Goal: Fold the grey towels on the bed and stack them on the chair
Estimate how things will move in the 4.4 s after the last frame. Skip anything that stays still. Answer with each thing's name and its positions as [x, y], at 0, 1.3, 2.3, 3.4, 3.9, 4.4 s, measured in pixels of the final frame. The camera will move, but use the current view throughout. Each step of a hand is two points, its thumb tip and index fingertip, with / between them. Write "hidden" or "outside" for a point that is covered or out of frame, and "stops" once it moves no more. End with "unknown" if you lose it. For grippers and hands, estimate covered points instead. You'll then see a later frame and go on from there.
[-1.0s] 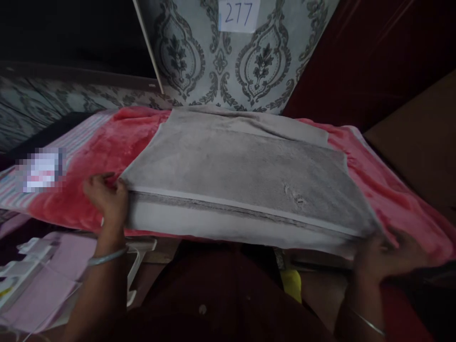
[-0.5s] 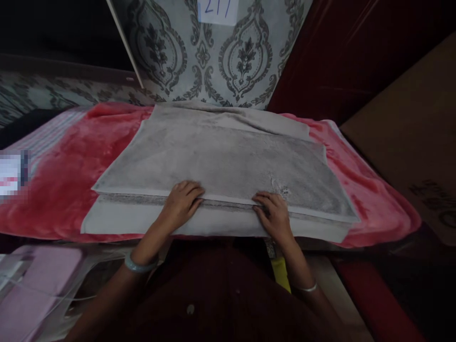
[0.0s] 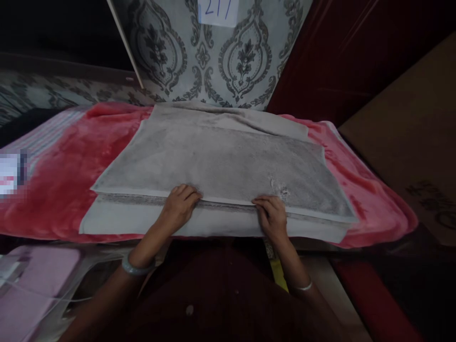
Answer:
grey embroidered towel: [227, 168] [215, 158] [216, 156] [233, 169] [234, 169] [238, 171]
left hand: [195, 198]/[201, 199] [196, 196]/[203, 195] [196, 197]/[202, 195] [137, 196]/[141, 192] [136, 198]/[145, 194] [170, 200]/[163, 180]
right hand: [257, 204]/[250, 203] [308, 210]/[297, 204] [317, 215]/[310, 206] [259, 204]/[253, 199] [234, 207]/[226, 201] [233, 209]/[227, 203]

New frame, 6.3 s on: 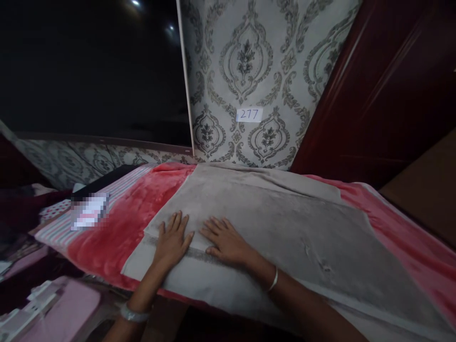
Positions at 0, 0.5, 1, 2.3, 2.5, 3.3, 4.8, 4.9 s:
grey embroidered towel: [267, 226] [270, 223] [266, 220] [261, 216] [261, 216] [261, 216] [244, 209] [245, 209]
left hand: [190, 232]/[188, 217] [180, 207]/[183, 201] [191, 180]/[189, 180] [202, 196]/[203, 187] [202, 195]/[202, 187] [202, 188]/[201, 180] [235, 196]/[233, 187] [234, 196]/[233, 187]
right hand: [204, 250]/[199, 229] [193, 255]/[187, 235] [193, 258]/[186, 235] [193, 258]/[186, 234] [193, 257]/[186, 235] [223, 211]/[225, 197] [361, 208]/[365, 205] [359, 208]/[360, 206]

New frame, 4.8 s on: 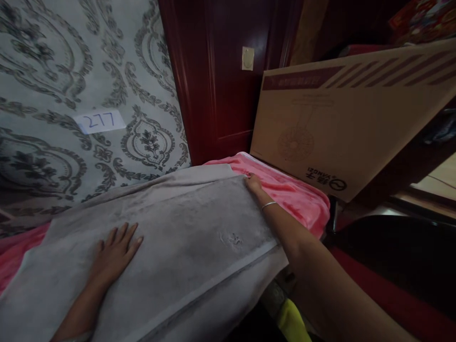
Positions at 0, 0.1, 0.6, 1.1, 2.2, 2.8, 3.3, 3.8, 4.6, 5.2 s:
left hand: [137, 239]/[134, 226] [137, 239]/[134, 226] [137, 239]/[135, 226] [137, 238]/[134, 227] [143, 233]/[137, 224] [142, 233]/[137, 223] [141, 233]/[136, 223] [139, 231]/[136, 223] [155, 234]/[155, 223] [247, 246]/[256, 233]
right hand: [245, 178]/[247, 175] [244, 179]/[245, 177] [245, 175]/[245, 176] [244, 176]/[244, 176] [253, 184]/[254, 187] [276, 204]/[276, 206] [288, 216]/[292, 219] [287, 218]/[297, 224] [263, 235]/[256, 220] [267, 219]/[259, 213]

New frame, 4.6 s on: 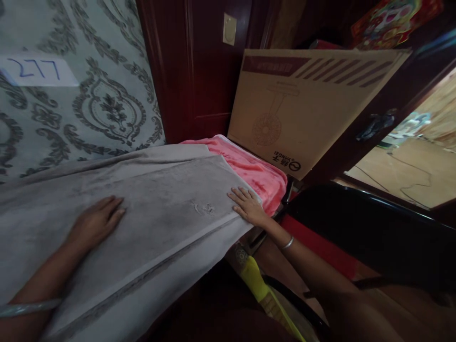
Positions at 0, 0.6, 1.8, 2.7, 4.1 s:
grey embroidered towel: [132, 223] [132, 223] [137, 216] [153, 205] [158, 211]
left hand: [123, 208]/[123, 199] [217, 215]/[226, 205] [233, 218]/[242, 205] [231, 211]/[240, 201] [242, 202]/[249, 193]
right hand: [232, 207]/[227, 194] [236, 193]/[230, 189] [218, 158]/[219, 159] [251, 189]/[249, 189] [263, 201]/[254, 199]

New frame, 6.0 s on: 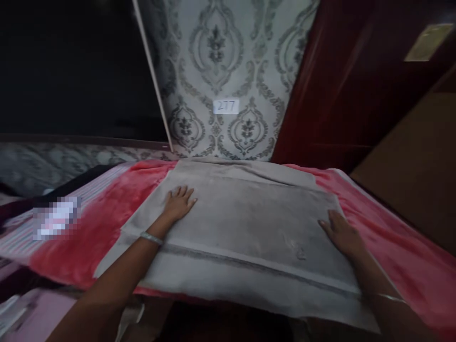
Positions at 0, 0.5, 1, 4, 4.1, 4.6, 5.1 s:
grey embroidered towel: [239, 219] [239, 219] [239, 219] [247, 218] [250, 220] [267, 221] [264, 219]
left hand: [194, 199]/[191, 190] [173, 190]/[168, 185] [182, 181]/[179, 175] [196, 174]/[194, 166] [211, 174]/[211, 167] [228, 191]/[231, 187] [212, 191]/[213, 185]
right hand: [321, 221]/[326, 211] [320, 221]/[325, 209] [321, 222]/[325, 211] [319, 211]/[321, 204] [304, 206]/[303, 198] [263, 212]/[258, 211] [265, 213]/[260, 204]

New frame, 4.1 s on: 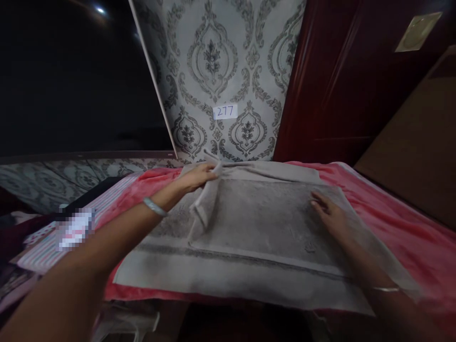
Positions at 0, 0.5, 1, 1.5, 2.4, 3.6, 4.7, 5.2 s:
grey embroidered towel: [258, 219] [275, 218] [272, 218] [276, 221] [275, 220] [273, 223] [269, 224] [269, 224]
left hand: [217, 177]/[216, 170] [234, 192]/[237, 188] [218, 194]/[219, 187] [220, 197]/[222, 190] [224, 197]/[228, 192] [236, 190]/[237, 182] [236, 191]/[235, 183] [225, 183]/[223, 184]
right hand: [310, 201]/[309, 194] [270, 210]/[265, 209] [272, 211]/[267, 203] [269, 194]/[267, 184] [280, 221]/[279, 223] [266, 181]/[264, 174] unknown

